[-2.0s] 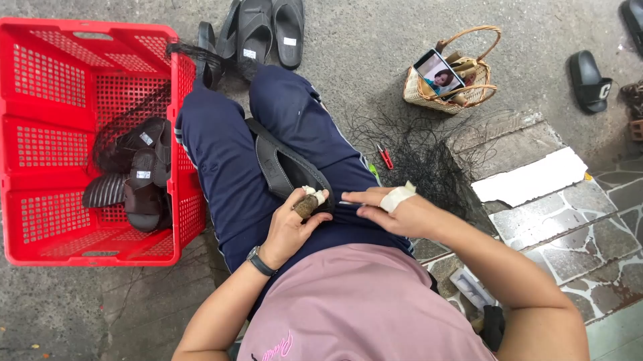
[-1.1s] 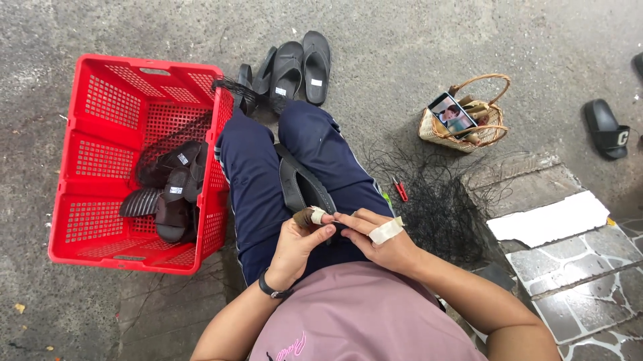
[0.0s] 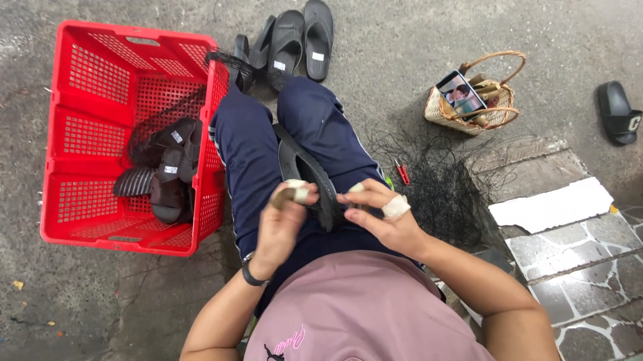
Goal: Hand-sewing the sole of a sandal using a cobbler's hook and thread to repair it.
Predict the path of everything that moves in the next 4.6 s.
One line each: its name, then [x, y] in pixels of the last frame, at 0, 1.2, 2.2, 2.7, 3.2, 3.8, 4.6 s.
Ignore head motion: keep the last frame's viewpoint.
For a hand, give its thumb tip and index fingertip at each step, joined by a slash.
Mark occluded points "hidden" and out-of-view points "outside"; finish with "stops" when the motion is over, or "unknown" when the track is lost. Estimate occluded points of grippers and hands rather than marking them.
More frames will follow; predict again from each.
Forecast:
black thong sandal: [306, 175] [320, 135] [299, 164] stops
wooden-handled cobbler's hook: [288, 201] [343, 185] [342, 187] [340, 183] [320, 207] [330, 208] [333, 206]
red thread snips: [402, 172] [396, 167] [375, 219] [371, 215] [368, 207] [374, 206] [372, 202]
left hand: [299, 201]/[313, 199] [356, 187]/[358, 178] [350, 204]/[341, 189] [348, 199]/[344, 194] [338, 215]/[328, 195] [347, 218]/[338, 200] [350, 219]/[340, 200]
right hand: [346, 215]/[340, 200] [397, 169]/[396, 166] [357, 218]/[355, 207] [356, 215]/[354, 205] [356, 210]/[356, 204] [356, 208]/[357, 201] [355, 206]/[356, 198]

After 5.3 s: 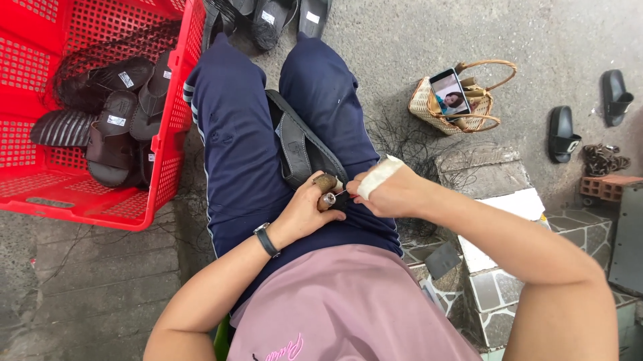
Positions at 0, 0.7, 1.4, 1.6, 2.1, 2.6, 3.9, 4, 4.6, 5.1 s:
right hand: [353, 200]/[356, 193] [349, 207]/[354, 200] [350, 207]/[351, 196] [349, 207]/[345, 201] [349, 211]/[346, 207] [350, 209]/[355, 201] [349, 208]/[359, 202] [344, 221]/[366, 220] [357, 205]/[362, 200] [354, 206]/[354, 199]

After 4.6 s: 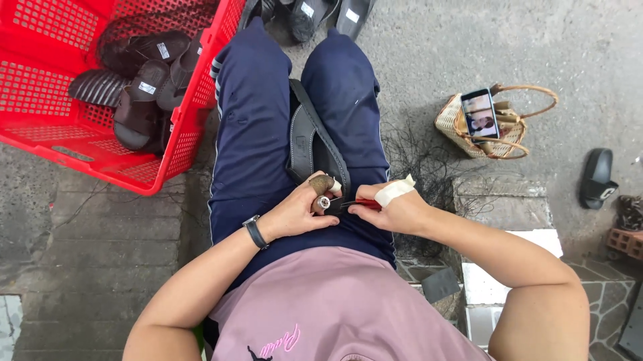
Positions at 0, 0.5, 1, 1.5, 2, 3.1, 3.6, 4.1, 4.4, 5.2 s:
right hand: [355, 210]/[361, 205] [352, 210]/[354, 202] [350, 207]/[351, 199] [343, 208]/[350, 204] [341, 207]/[356, 204] [352, 210]/[359, 209] [341, 208]/[356, 208] [350, 211]/[356, 209] [342, 209]/[346, 206] [339, 209]/[355, 208]

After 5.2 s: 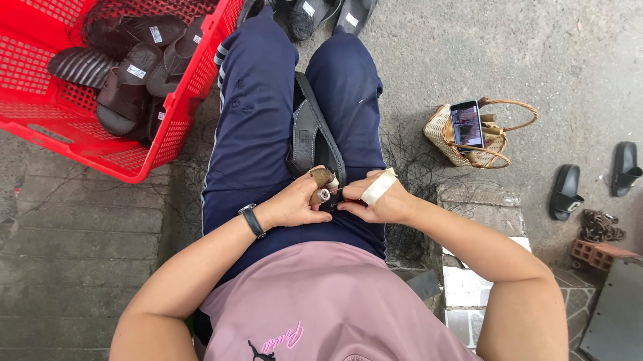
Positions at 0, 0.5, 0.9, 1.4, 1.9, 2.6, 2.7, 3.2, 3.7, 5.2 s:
red thread snips: hidden hidden hidden hidden hidden hidden hidden [355, 192] [348, 214] [355, 207]
left hand: [331, 218]/[335, 189] [333, 220]/[335, 191] [337, 221]/[335, 189] [336, 212]/[339, 187] [336, 213]/[338, 188] [337, 213]/[340, 187] [337, 214]/[341, 187] [335, 215]/[338, 185] [336, 216]/[337, 180] [336, 200]/[329, 207]
right hand: [339, 204]/[355, 205] [342, 203]/[350, 202] [349, 209]/[350, 208] [350, 209]/[351, 210] [353, 208]/[356, 211] [350, 209]/[354, 211] [351, 207]/[355, 210] [365, 194]/[367, 201] [345, 217]/[343, 201] [344, 207]/[343, 199]

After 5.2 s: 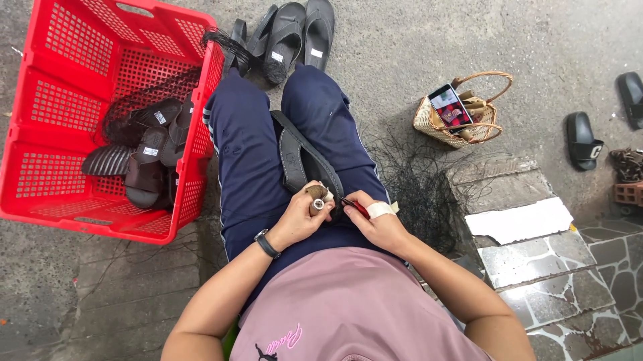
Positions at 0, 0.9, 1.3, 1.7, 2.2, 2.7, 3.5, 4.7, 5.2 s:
black thong sandal: [304, 160] [304, 162] [304, 160] [304, 161] [303, 160] [302, 156] [314, 167] [312, 167] [321, 168]
red thread snips: [356, 207] [337, 214] [335, 202] [341, 215] [344, 206] [353, 190] [368, 195] [358, 210] [402, 182]
left hand: [335, 204]/[331, 212] [329, 208]/[331, 200] [325, 202]/[327, 194] [328, 202]/[328, 194] [325, 203]/[327, 195] [335, 204]/[337, 193] [327, 195]/[325, 183] [322, 193]/[321, 190] [323, 191]/[323, 190]
right hand: [345, 209]/[343, 203] [338, 215]/[333, 206] [338, 204]/[336, 200] [342, 216]/[334, 209] [347, 206]/[333, 201] [342, 197]/[343, 172] [363, 199]/[362, 189] [350, 212]/[344, 190] [388, 178]/[379, 175]

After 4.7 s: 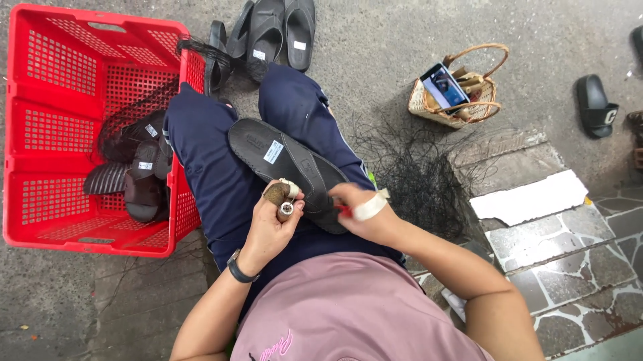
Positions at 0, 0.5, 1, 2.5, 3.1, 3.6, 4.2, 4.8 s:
black thong sandal: [289, 172] [296, 174] [296, 174] [294, 170] [293, 174] [283, 167] [277, 178] [279, 175]
wooden-handled cobbler's hook: [285, 211] [283, 209] [283, 209] [288, 209] [281, 228] [289, 220] [276, 225] [276, 228]
red thread snips: [344, 211] [386, 178] [381, 181] [375, 202] [347, 203] [379, 139] [374, 168] [368, 169]
left hand: [300, 199]/[300, 196] [301, 198]/[300, 196] [301, 199]/[299, 197] [302, 196]/[302, 193] [295, 204]/[292, 202] [312, 217]/[299, 207] [304, 242]/[283, 211] [297, 230]/[296, 227]
right hand: [335, 213]/[327, 192] [370, 176]/[362, 173] [365, 187]/[360, 178] [353, 204]/[360, 208] [327, 205]/[327, 199] [364, 133]/[363, 131] [371, 169]/[380, 166] [367, 173]/[372, 166]

